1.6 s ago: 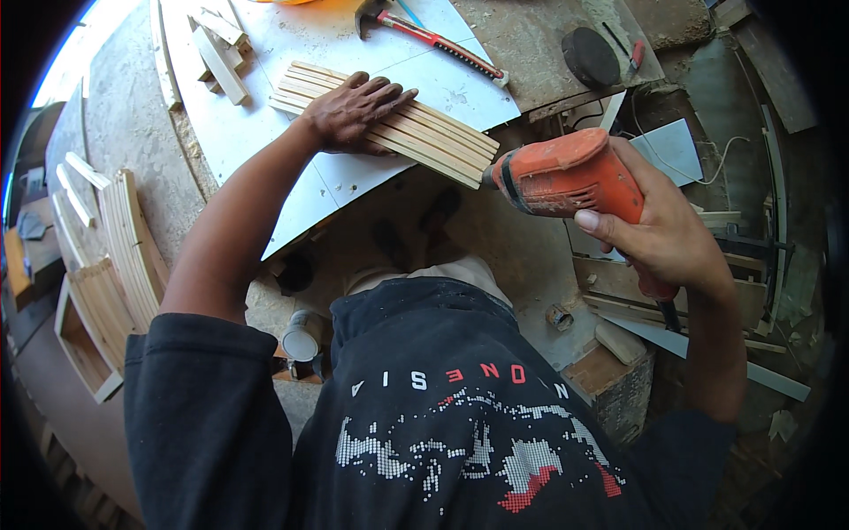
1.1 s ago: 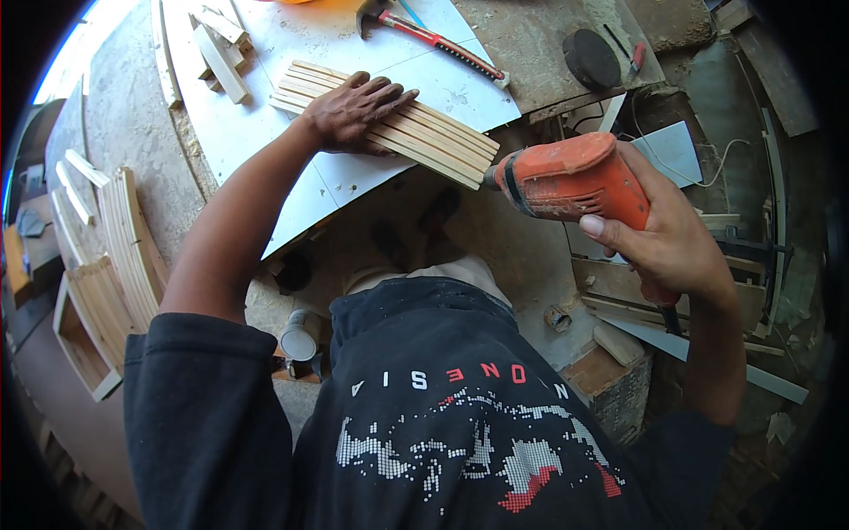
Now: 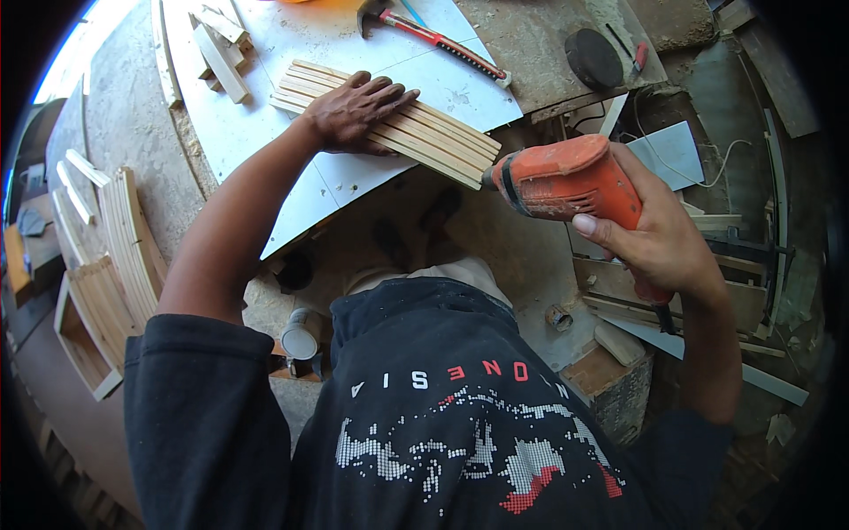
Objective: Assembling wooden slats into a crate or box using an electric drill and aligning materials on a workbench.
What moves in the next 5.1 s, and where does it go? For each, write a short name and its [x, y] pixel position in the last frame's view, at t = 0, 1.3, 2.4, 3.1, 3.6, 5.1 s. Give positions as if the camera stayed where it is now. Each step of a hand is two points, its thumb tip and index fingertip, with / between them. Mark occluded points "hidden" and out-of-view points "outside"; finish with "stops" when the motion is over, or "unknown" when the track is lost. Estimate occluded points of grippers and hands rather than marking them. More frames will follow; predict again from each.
orange electric drill: [578, 184] [664, 202] [595, 187] [605, 198] [632, 185] [585, 134]
bundle of wooden slats: hidden [387, 124] [322, 153] [363, 122] [380, 116] [379, 116]
right hand: [577, 221]/[580, 160] [663, 257]/[671, 172] [598, 205]/[597, 171] [610, 224]/[616, 189] [652, 222]/[654, 176] [587, 163]/[595, 114]

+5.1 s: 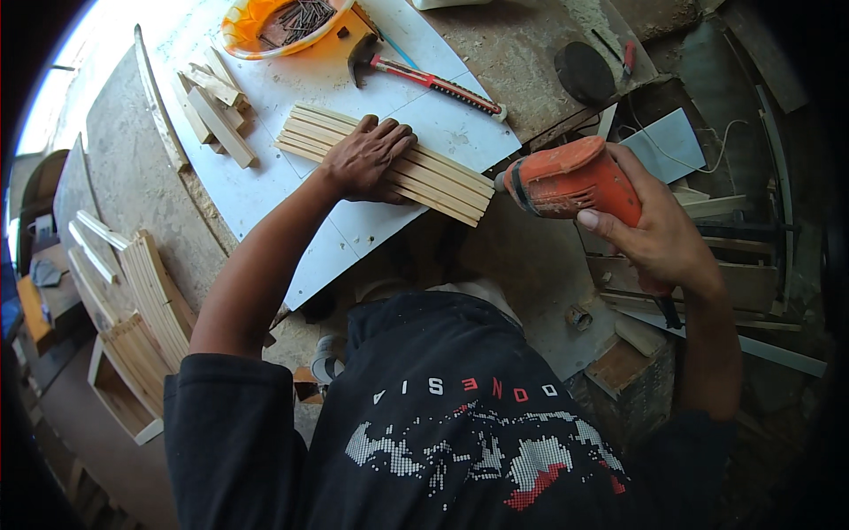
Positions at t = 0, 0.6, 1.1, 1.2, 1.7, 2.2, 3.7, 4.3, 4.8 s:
orange electric drill: [580, 183] [562, 183] [574, 183] [591, 185] [584, 200] [575, 199] [577, 218] [569, 217] [564, 212]
right hand: [582, 214]/[588, 157] [566, 210]/[572, 145] [580, 214]/[585, 150] [596, 220]/[598, 147] [588, 237]/[592, 168] [577, 234]/[587, 169] [580, 254]/[587, 185] [571, 249]/[578, 187] [567, 243]/[575, 181]

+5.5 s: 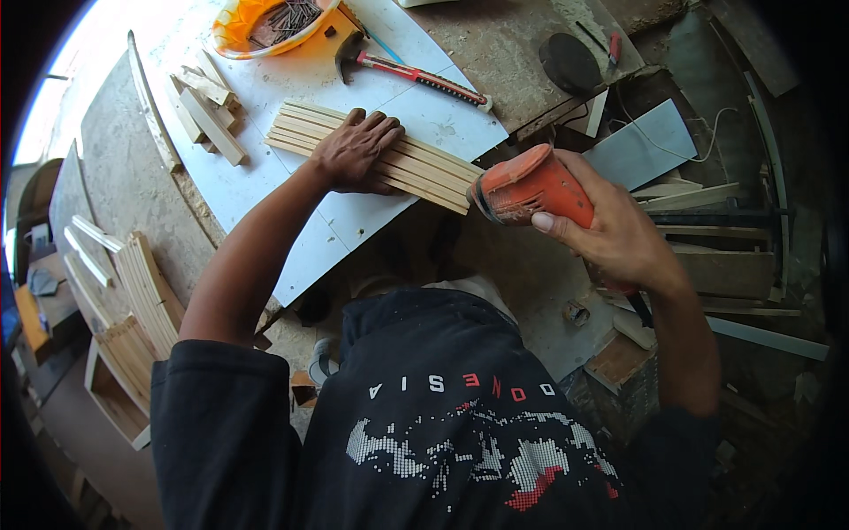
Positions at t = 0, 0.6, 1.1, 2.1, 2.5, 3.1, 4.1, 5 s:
orange electric drill: [535, 189] [554, 205] [540, 203] [530, 206] [555, 203] [772, 111] outside outside
bundle of wooden slats: [374, 154] [374, 154] [373, 154] [373, 155] [377, 152] [377, 150] [328, 231] [204, 318]
left hand: [390, 191]/[399, 129] [390, 191]/[397, 128] [391, 189]/[398, 128] [389, 191]/[398, 129] [394, 190]/[401, 128] [392, 187]/[394, 131] [271, 264]/[310, 193] [174, 338]/[209, 271]
right hand: [538, 218]/[547, 165] [557, 241]/[567, 170] [547, 237]/[553, 168] [537, 238]/[546, 173] [568, 241]/[576, 166] [791, 169]/[763, 99] [519, 17]/outside [469, 44]/[478, 14]

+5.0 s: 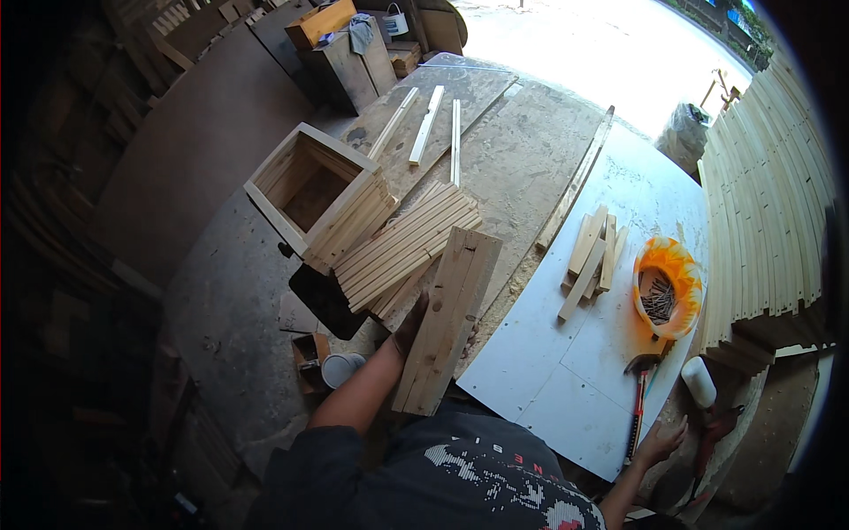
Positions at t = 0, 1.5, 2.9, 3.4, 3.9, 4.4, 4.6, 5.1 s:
bundle of wooden slats: [446, 322] [396, 237] [385, 250] [385, 250] [385, 250] [386, 246] [383, 248] [391, 255]
left hand: [417, 287]/[476, 309] [429, 230]/[384, 221] [476, 240]/[478, 212] [479, 239]/[479, 215] [478, 240]/[478, 214] [420, 231]/[389, 203] [417, 236]/[385, 207] [426, 251]/[404, 215]
right hand: [665, 423]/[688, 417] [587, 395]/[591, 395] [585, 405]/[590, 405] stops

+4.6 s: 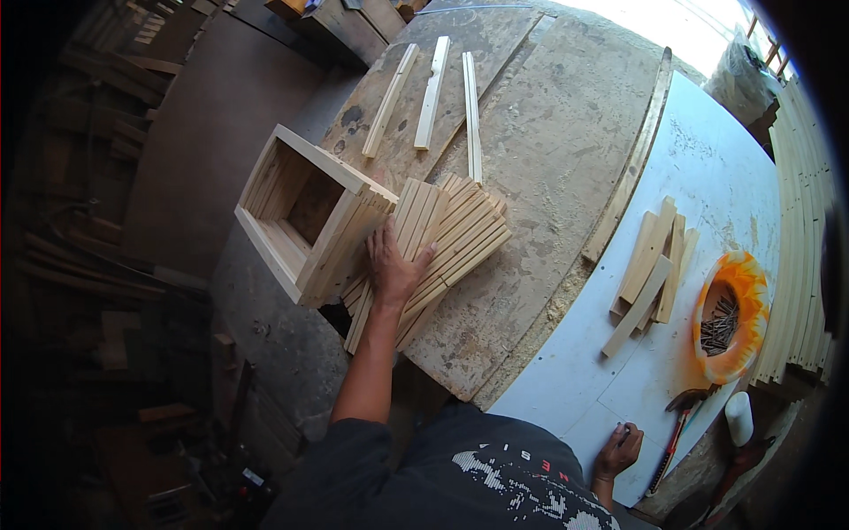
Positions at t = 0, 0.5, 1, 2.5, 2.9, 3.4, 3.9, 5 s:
left hand: [433, 247]/[390, 215] [445, 268]/[413, 226] [448, 264]/[439, 228] [444, 263]/[439, 227] [447, 263]/[435, 224] [492, 254]/[493, 219] [493, 254]/[491, 219] [504, 243]/[477, 198]
right hand: [624, 427]/[627, 426] [625, 427]/[628, 426] [626, 426]/[629, 425] [624, 426]/[628, 424] [621, 428]/[625, 426] [616, 434]/[621, 433] [616, 439]/[621, 437] [613, 445]/[619, 444]

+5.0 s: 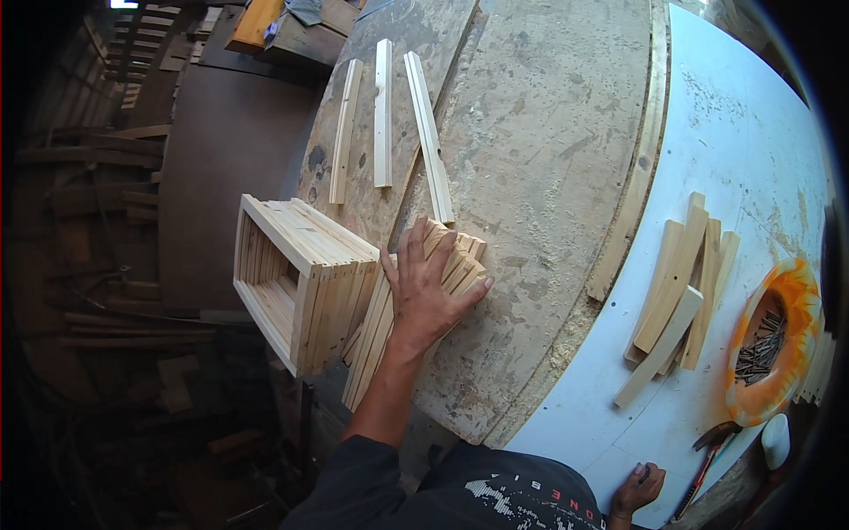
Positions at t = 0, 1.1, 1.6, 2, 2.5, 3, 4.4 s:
bundle of wooden slats: [390, 322] [397, 306] [383, 328] [387, 343] [382, 341] [361, 399] [361, 399]
left hand: [490, 286]/[453, 236] [505, 308]/[468, 259] [508, 306]/[474, 250] [474, 316]/[468, 269] [477, 294]/[466, 249] [467, 412]/[453, 398] [454, 436]/[453, 433]
right hand: [642, 469]/[649, 467] [642, 473]/[648, 475] [649, 460]/[655, 460] [657, 449]/[661, 446] [668, 436]/[670, 432] [673, 426]/[675, 422] [651, 436]/[660, 428]

